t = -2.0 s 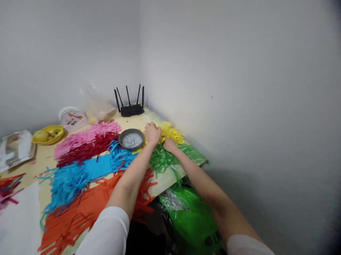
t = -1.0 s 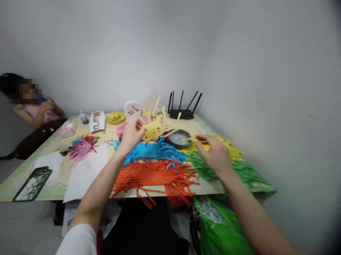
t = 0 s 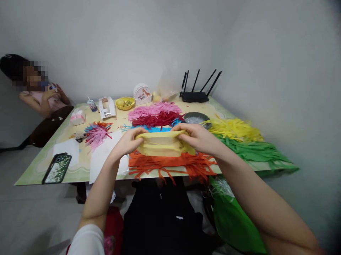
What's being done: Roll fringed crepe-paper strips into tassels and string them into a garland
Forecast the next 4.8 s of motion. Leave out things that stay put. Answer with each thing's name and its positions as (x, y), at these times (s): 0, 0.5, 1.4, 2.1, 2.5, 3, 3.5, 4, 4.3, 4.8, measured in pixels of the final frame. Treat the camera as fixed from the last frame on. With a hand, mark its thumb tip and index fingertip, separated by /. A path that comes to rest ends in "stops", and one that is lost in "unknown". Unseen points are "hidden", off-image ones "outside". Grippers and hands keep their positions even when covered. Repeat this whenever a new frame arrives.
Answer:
yellow fringed crepe-paper strip: (161, 142) (166, 139) (175, 148) (167, 150) (163, 154) (168, 155) (170, 151) stops
left hand: (143, 141)/(150, 137) (150, 149)/(154, 131) (156, 146)/(165, 138) (143, 154)/(151, 161) (142, 156)/(153, 164) (164, 156)/(157, 158) (165, 152)/(156, 159) (156, 150)/(153, 153) (160, 153)/(157, 147) (159, 152)/(152, 154)
right hand: (180, 136)/(171, 136) (185, 134)/(175, 134) (196, 143)/(182, 136) (188, 150)/(183, 151) (174, 154)/(179, 157) (178, 154)/(182, 155) (181, 153)/(183, 155) (182, 149)/(183, 151) (183, 148)/(177, 148) (178, 150)/(180, 153)

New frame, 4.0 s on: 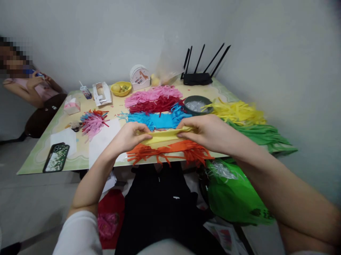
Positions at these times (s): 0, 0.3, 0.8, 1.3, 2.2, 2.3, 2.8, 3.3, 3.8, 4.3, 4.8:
yellow fringed crepe-paper strip: (164, 135) (164, 134) (165, 137) (165, 139) (162, 143) (162, 143) (162, 142) (158, 141) stops
left hand: (152, 136)/(149, 140) (156, 140)/(153, 134) (155, 138)/(147, 140) (159, 140)/(148, 145) (151, 146)/(145, 152) (152, 144)/(146, 146) (149, 143)/(149, 143) (145, 143)/(147, 147) (153, 147)/(153, 140) (152, 144)/(151, 148) (148, 144)/(152, 146)
right hand: (179, 134)/(180, 136) (180, 133)/(173, 133) (175, 135)/(177, 138) (175, 139)/(179, 141) (177, 145)/(177, 151) (174, 145)/(176, 148) (175, 143)/(172, 142) (176, 143)/(169, 145) (172, 143)/(168, 141) (170, 140)/(173, 143) (170, 142)/(168, 143)

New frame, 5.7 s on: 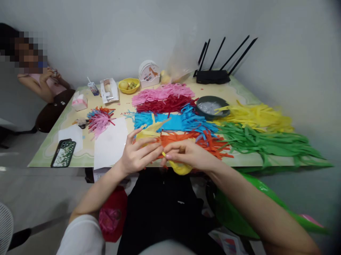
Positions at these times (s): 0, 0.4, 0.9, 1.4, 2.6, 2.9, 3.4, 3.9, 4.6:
yellow fringed crepe-paper strip: (164, 153) (165, 142) (158, 144) (181, 170) (141, 149) (144, 155) (150, 159) (146, 160) (79, 132)
left hand: (155, 153)/(162, 153) (161, 141)/(166, 138) (149, 129)/(152, 129) (195, 180)/(196, 181) (148, 144)/(150, 145) (148, 148)/(151, 149) (151, 149)/(150, 149) (146, 149)/(146, 150) (100, 120)/(99, 119)
right hand: (165, 156)/(162, 156) (164, 144)/(160, 142) (184, 113)/(179, 113) unknown

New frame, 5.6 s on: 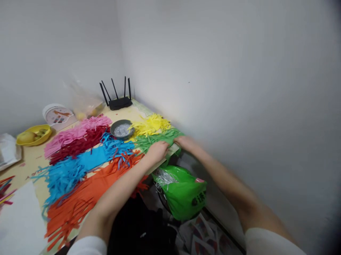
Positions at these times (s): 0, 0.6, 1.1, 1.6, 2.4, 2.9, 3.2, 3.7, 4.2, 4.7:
green fringed crepe-paper strip: (163, 140) (167, 139) (156, 138) (54, 161) (42, 214) (27, 233) (22, 234) (24, 239) (32, 234) (26, 238)
left hand: (167, 149)/(168, 148) (167, 140)/(167, 142) (144, 129)/(147, 128) (30, 171)/(33, 167) (34, 229)/(41, 221) outside/(17, 227) outside outside/(9, 241) (19, 244)/(14, 252) (11, 243)/outside
right hand: (173, 144)/(173, 140) (176, 142)/(174, 141) (162, 141)/(161, 137) unknown

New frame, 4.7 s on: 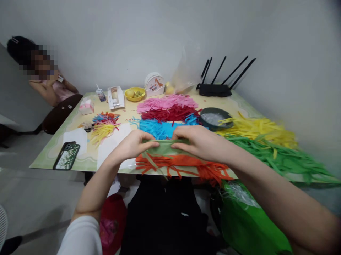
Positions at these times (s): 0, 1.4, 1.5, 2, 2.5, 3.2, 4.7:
green fringed crepe-paper strip: (166, 147) (167, 145) (168, 145) (166, 145) (164, 144) (168, 149) (170, 158)
left hand: (160, 144)/(151, 151) (159, 146)/(156, 147) (158, 147)/(154, 150) (155, 146)/(155, 147) (148, 145)/(151, 147) (161, 150)/(160, 153) (158, 155)/(162, 157)
right hand: (171, 145)/(177, 147) (188, 145)/(182, 153) (189, 145)/(183, 154) (174, 145)/(174, 151) (181, 147)/(176, 150) (184, 151)/(178, 155) (174, 159)/(162, 151)

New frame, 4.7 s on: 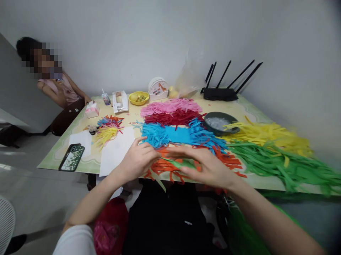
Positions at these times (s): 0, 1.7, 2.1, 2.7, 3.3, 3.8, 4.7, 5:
green fringed crepe-paper strip: (172, 162) (168, 164) (161, 141) (152, 169) (148, 172) (147, 167) (138, 168) (132, 173)
left hand: (160, 159)/(164, 161) (164, 145)/(166, 146) (168, 138)/(169, 138) (154, 150)/(155, 150) (150, 153)/(151, 151) (150, 153)/(150, 154) (141, 155)/(140, 158) (126, 151)/(126, 154)
right hand: (176, 164)/(164, 155) (211, 110)/(211, 112) (172, 139)/(167, 140) (158, 149)/(154, 149) (150, 150)/(151, 149) (149, 153)/(151, 152) (143, 145)/(144, 149) (146, 152)/(145, 154)

